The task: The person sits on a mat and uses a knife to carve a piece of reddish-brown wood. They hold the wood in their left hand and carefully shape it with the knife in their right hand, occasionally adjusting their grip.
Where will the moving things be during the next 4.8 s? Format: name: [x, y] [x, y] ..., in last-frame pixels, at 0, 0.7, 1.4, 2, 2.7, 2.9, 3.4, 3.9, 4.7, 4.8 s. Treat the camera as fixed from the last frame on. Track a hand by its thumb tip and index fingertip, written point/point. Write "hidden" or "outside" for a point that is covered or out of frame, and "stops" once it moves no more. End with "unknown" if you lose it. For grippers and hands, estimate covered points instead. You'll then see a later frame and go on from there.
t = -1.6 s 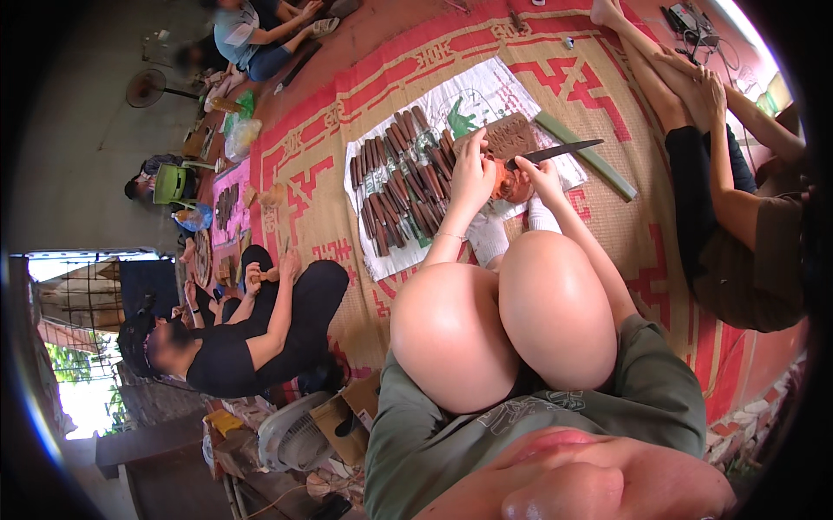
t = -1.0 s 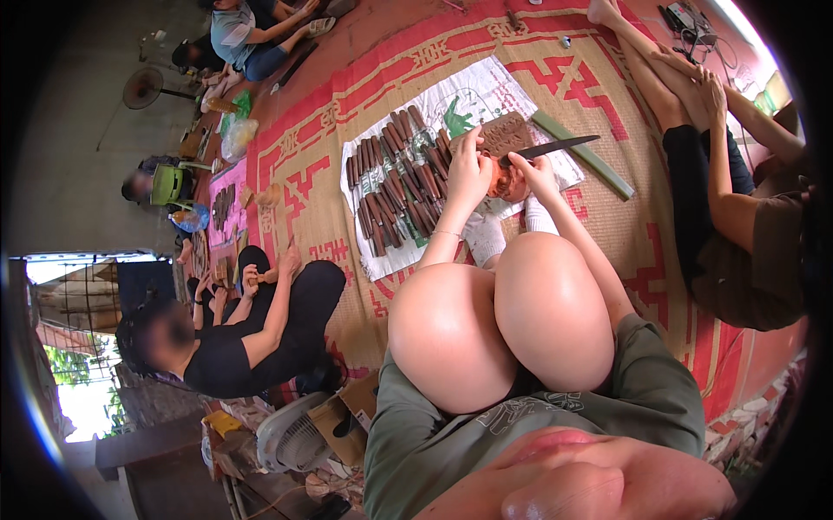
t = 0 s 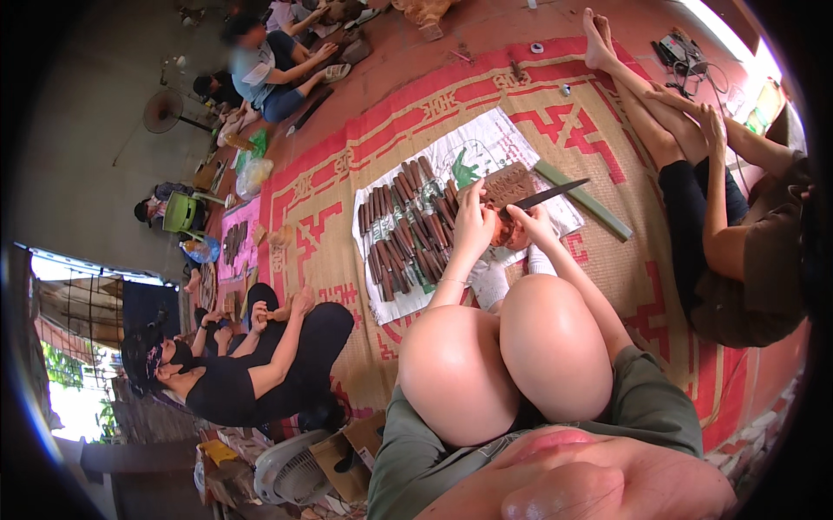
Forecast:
long dark carving knife: [543, 196] [539, 194] [544, 191] [565, 211] [556, 214] [543, 225] [543, 235] [545, 234] stops
reddish-brown wooden figurine: [504, 227] [501, 230] [502, 227] [497, 228] [487, 228] [484, 226] [501, 217] stops
left hand: [484, 207]/[479, 179] [485, 207]/[480, 179] [482, 208]/[479, 181] [486, 223]/[468, 187] [480, 226]/[454, 194] [470, 212]/[453, 199] [487, 213]/[472, 205] stops
right hand: [511, 206]/[510, 212] [508, 207]/[507, 212] [511, 209]/[511, 209] [534, 215]/[534, 227] [518, 222]/[523, 219] [507, 230]/[511, 226] [510, 231]/[512, 226] [509, 227]/[512, 224] stops

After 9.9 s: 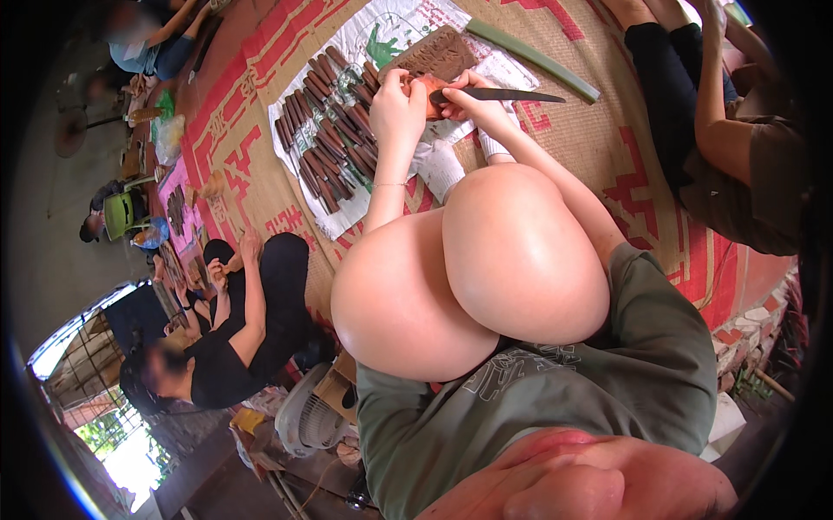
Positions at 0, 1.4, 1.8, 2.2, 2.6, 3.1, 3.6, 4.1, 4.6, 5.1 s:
long dark carving knife: [500, 95] [499, 89] [516, 65] outside [482, 24] outside outside [519, 38] [553, 90] [557, 114]
reddish-brown wooden figurine: [432, 96] [430, 102] [441, 99] [436, 105] [442, 102] [416, 110] [421, 104] [449, 105] [452, 113] [433, 105]
left hand: [417, 81]/[407, 76] [416, 89]/[405, 82] [423, 90]/[399, 79] [434, 95]/[400, 83] [445, 100]/[414, 71] [379, 128]/[376, 89] [388, 95]/[378, 75] [424, 69]/[415, 47] [424, 67]/[412, 61] [405, 68]/[403, 71]
right hand: [447, 89]/[455, 90] [447, 93]/[458, 92] [456, 82]/[464, 80] [395, 18]/[404, 3] [475, 39]/[472, 27] outside outside [496, 28]/[503, 19] [504, 91]/[508, 86] [514, 112]/[518, 107]

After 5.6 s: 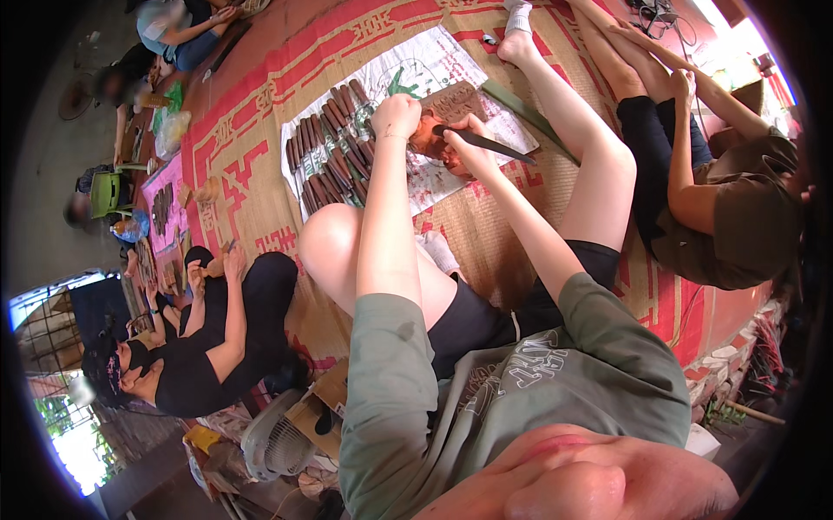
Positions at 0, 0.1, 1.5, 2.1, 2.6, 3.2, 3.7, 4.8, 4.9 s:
long dark carving knife: [483, 142] [486, 144] [501, 140] [515, 154] [510, 144] [504, 142] [494, 138] [514, 138] [520, 140]
reddish-brown wooden figurine: [436, 139] [437, 137] [455, 143] [462, 147] [461, 148] [448, 141] [453, 145] stops
left hand: [410, 103]/[410, 106] [411, 97]/[408, 101] [434, 97]/[432, 98] [440, 97]/[438, 100] [443, 98]/[445, 101] [421, 99]/[428, 101] [427, 97]/[429, 97] [437, 97]/[438, 97] [438, 95]/[439, 96]
right hand: [448, 132]/[455, 130] [452, 131]/[458, 131] [469, 126]/[477, 125] [480, 136]/[487, 135] [477, 128]/[482, 126] [464, 129]/[470, 128] [458, 132]/[464, 131] [476, 126]/[483, 126] [482, 127]/[489, 127]

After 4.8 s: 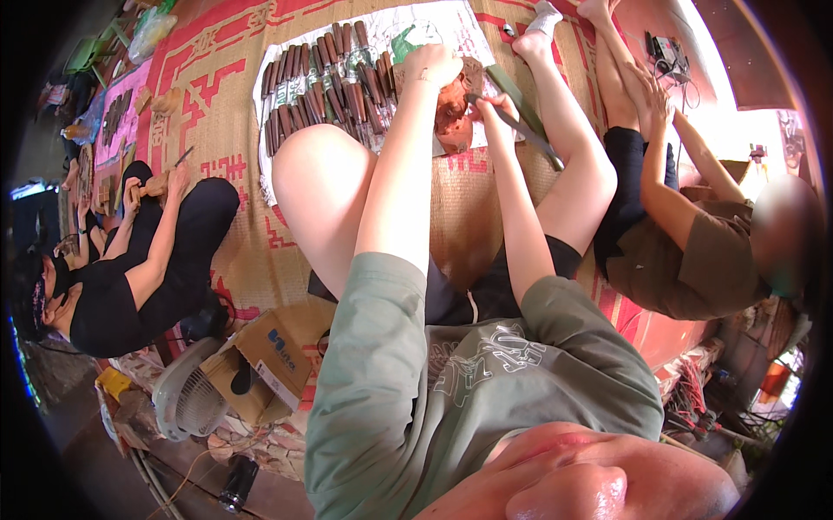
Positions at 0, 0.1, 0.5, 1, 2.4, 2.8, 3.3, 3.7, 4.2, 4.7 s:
long dark carving knife: [513, 123] [518, 127] [514, 126] [522, 126] [474, 139] [475, 133] [478, 147] [474, 144] [485, 138] [481, 151]
reddish-brown wooden figurine: [452, 110] [454, 110] [452, 112] [455, 113] [449, 92] [453, 93] [454, 97] [444, 95] [459, 97] [457, 100]
right hand: [479, 101]/[486, 103] [484, 104]/[491, 106] [481, 102]/[488, 104] [492, 101]/[497, 100] [444, 110]/[456, 111] [446, 104]/[459, 108] [451, 113]/[463, 117] [454, 112]/[465, 115] [458, 107]/[468, 110] [459, 116]/[469, 120]

